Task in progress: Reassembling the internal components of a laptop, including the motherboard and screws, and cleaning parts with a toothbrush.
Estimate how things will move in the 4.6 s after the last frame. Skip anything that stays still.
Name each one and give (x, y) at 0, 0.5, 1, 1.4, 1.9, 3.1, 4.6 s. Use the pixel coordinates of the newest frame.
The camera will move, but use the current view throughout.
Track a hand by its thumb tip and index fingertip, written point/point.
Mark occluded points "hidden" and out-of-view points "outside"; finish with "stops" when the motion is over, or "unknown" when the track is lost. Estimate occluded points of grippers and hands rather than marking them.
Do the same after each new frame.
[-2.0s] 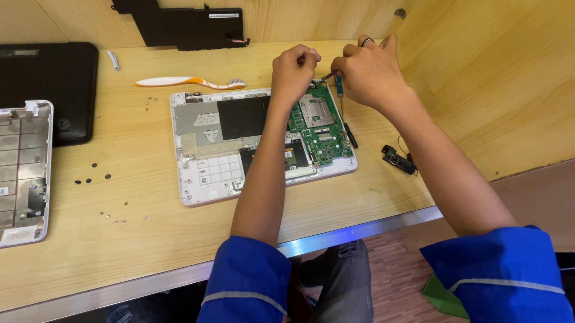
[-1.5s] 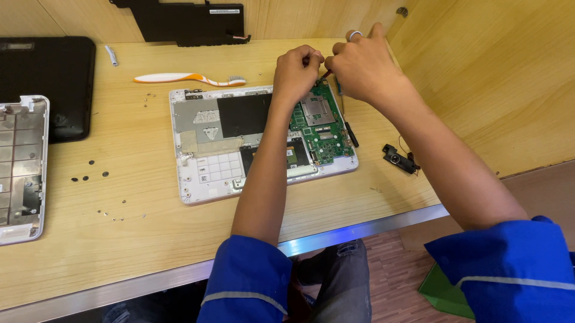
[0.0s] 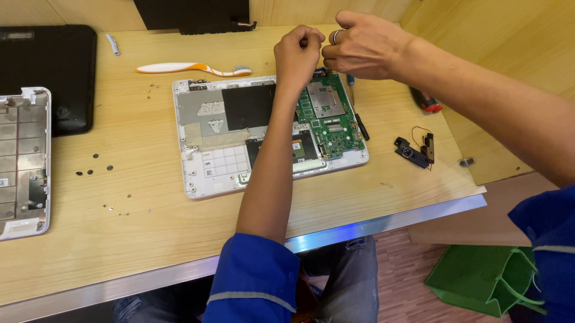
right hand: (339, 52)/(348, 63) (342, 58)/(347, 58) (347, 50)/(344, 52) (342, 52)/(351, 64) (350, 60)/(357, 62) (333, 50)/(340, 56) (341, 50)/(348, 61)

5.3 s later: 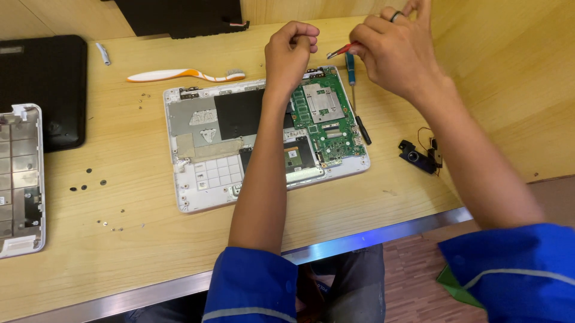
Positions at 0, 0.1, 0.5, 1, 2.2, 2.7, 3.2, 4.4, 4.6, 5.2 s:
green motherboard: (326, 116) (326, 116) (326, 116) (326, 116) (329, 118) (329, 117) (329, 114) (334, 98) (334, 90) (332, 93)
slim red craft knife: (345, 49) (361, 47) (363, 55) (355, 62) (345, 69) (352, 58) (350, 62) (353, 57) (360, 52) (375, 44)
left hand: (302, 40)/(318, 34) (296, 36)/(313, 30) (291, 62)/(289, 76) (307, 76)/(284, 73) (308, 130)/(298, 79) (307, 129)/(298, 79) (306, 112)/(299, 77) (312, 108)/(294, 82) (314, 97)/(291, 78) (316, 105)/(287, 76)
right hand: (352, 43)/(358, 44) (362, 47)/(367, 48) (368, 55)/(370, 53) (358, 62)/(361, 60) (352, 61)/(357, 78) (358, 57)/(362, 74) (356, 52)/(357, 75) (334, 81)/(352, 74) (340, 75)/(357, 69) (355, 79)/(370, 63)

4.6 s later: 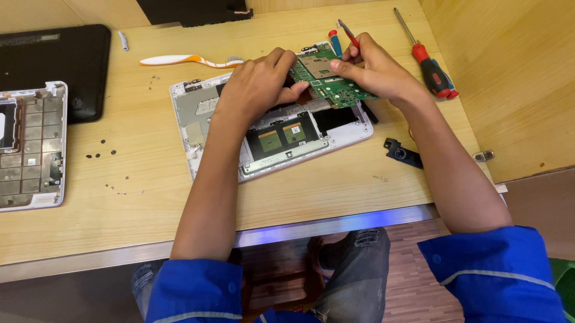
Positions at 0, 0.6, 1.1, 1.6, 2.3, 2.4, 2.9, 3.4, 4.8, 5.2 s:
green motherboard: (328, 78) (327, 82) (328, 89) (329, 87) (331, 77) (330, 75) (330, 67) (327, 87) (325, 94) (326, 94)
slim red craft knife: (353, 39) (371, 32) (367, 34) (368, 35) (378, 28) (378, 27) (378, 23) (361, 38) (351, 58) (351, 62)
left hand: (308, 85)/(285, 66) (308, 93)/(282, 65) (310, 107)/(292, 62) (309, 105)/(293, 63) (314, 92)/(292, 65) (314, 87)/(290, 67) (312, 74)/(291, 61) (312, 110)/(294, 62) (312, 117)/(297, 60) (312, 114)/(298, 59)
right hand: (332, 63)/(352, 56) (351, 68)/(366, 51) (353, 74)/(364, 55) (355, 75)/(367, 55) (353, 51)/(371, 50) (355, 48)/(372, 50) (353, 48)/(374, 46) (349, 80)/(361, 61) (339, 94)/(354, 79) (338, 94)/(355, 81)

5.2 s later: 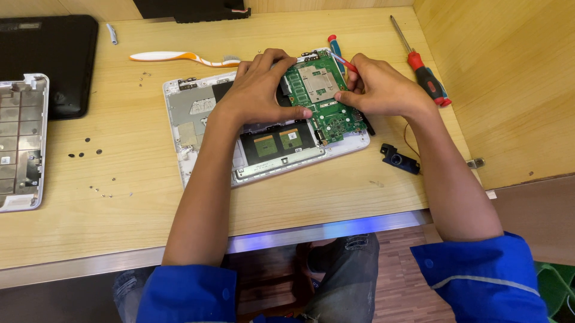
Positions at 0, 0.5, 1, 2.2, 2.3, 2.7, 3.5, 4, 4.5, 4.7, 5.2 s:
slim red craft knife: (350, 66) (357, 66) (357, 72) (350, 80) (350, 80) (354, 70) (378, 44) (375, 61) (362, 55) (367, 55) (378, 63)
left hand: (311, 117)/(297, 61) (303, 113)/(298, 63) (322, 120)/(299, 61) (330, 135)/(301, 63) (330, 135)/(301, 63) (320, 115)/(302, 61) (282, 66)/(277, 45) (295, 108)/(288, 64) (249, 52)/(250, 49) (243, 56)/(245, 55) (243, 56)/(245, 57)
right hand: (337, 98)/(353, 86) (363, 102)/(362, 87) (354, 111)/(368, 93) (355, 119)/(361, 98) (355, 118)/(363, 98) (352, 101)/(361, 89) (366, 64)/(384, 61) (381, 67)/(392, 65) (362, 69)/(352, 51) (369, 65)/(362, 52) (434, 33)/(431, 33)

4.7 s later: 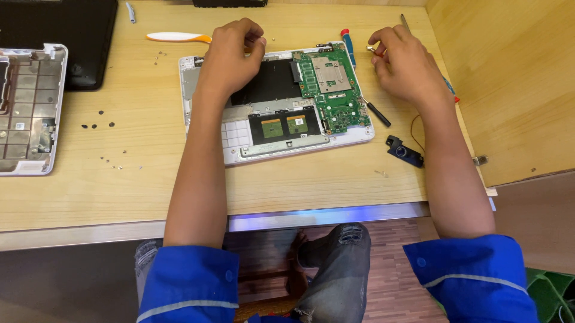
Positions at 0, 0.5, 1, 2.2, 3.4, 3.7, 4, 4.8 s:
orange and white toothbrush: (199, 38) (199, 38) (199, 38) (201, 39) (336, 16) (334, 23) (351, 46) (359, 71)
left hand: (259, 40)/(260, 40) (258, 41)/(260, 42) (262, 45)/(265, 47) (199, 38)/(204, 33) (316, 20)/(322, 5) (338, 38)/(333, 28) (285, 41)/(286, 39) (296, 57)/(283, 49)
right hand: (380, 58)/(374, 45) (445, 30)/(442, 30) (426, 43)/(424, 40) (399, 45)/(394, 40) (349, 55)/(358, 25) (352, 53)/(350, 39) (372, 49)/(374, 57) (377, 68)/(377, 74)

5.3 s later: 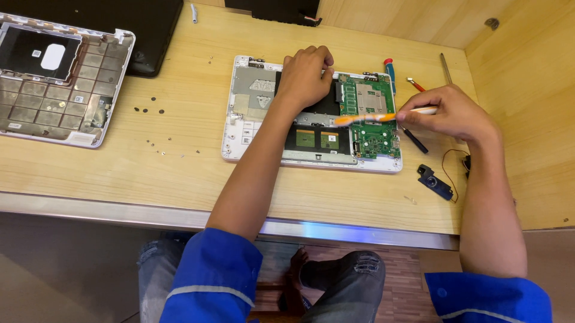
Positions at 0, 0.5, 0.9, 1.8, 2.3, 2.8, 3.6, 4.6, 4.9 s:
orange and white toothbrush: (385, 117) (377, 97) (367, 129) (434, 77) stops
small black screwdriver: (414, 139) (414, 139) (414, 139) (414, 139) (433, 104) (378, 109) (374, 111) stops
left hand: (328, 70)/(329, 66) (293, 40)/(307, 32) (298, 40)/(310, 34) (302, 42)/(314, 38) (305, 42)/(317, 40) (311, 45)/(321, 46) (317, 48)/(325, 50) stops
right hand: (399, 112)/(400, 115) (394, 104)/(394, 99) (386, 125)/(382, 122) (430, 113)/(443, 109) (437, 107)/(440, 106) (377, 112)/(374, 112) (370, 117)/(369, 116) (370, 118)/(369, 118) (366, 120)/(364, 115)

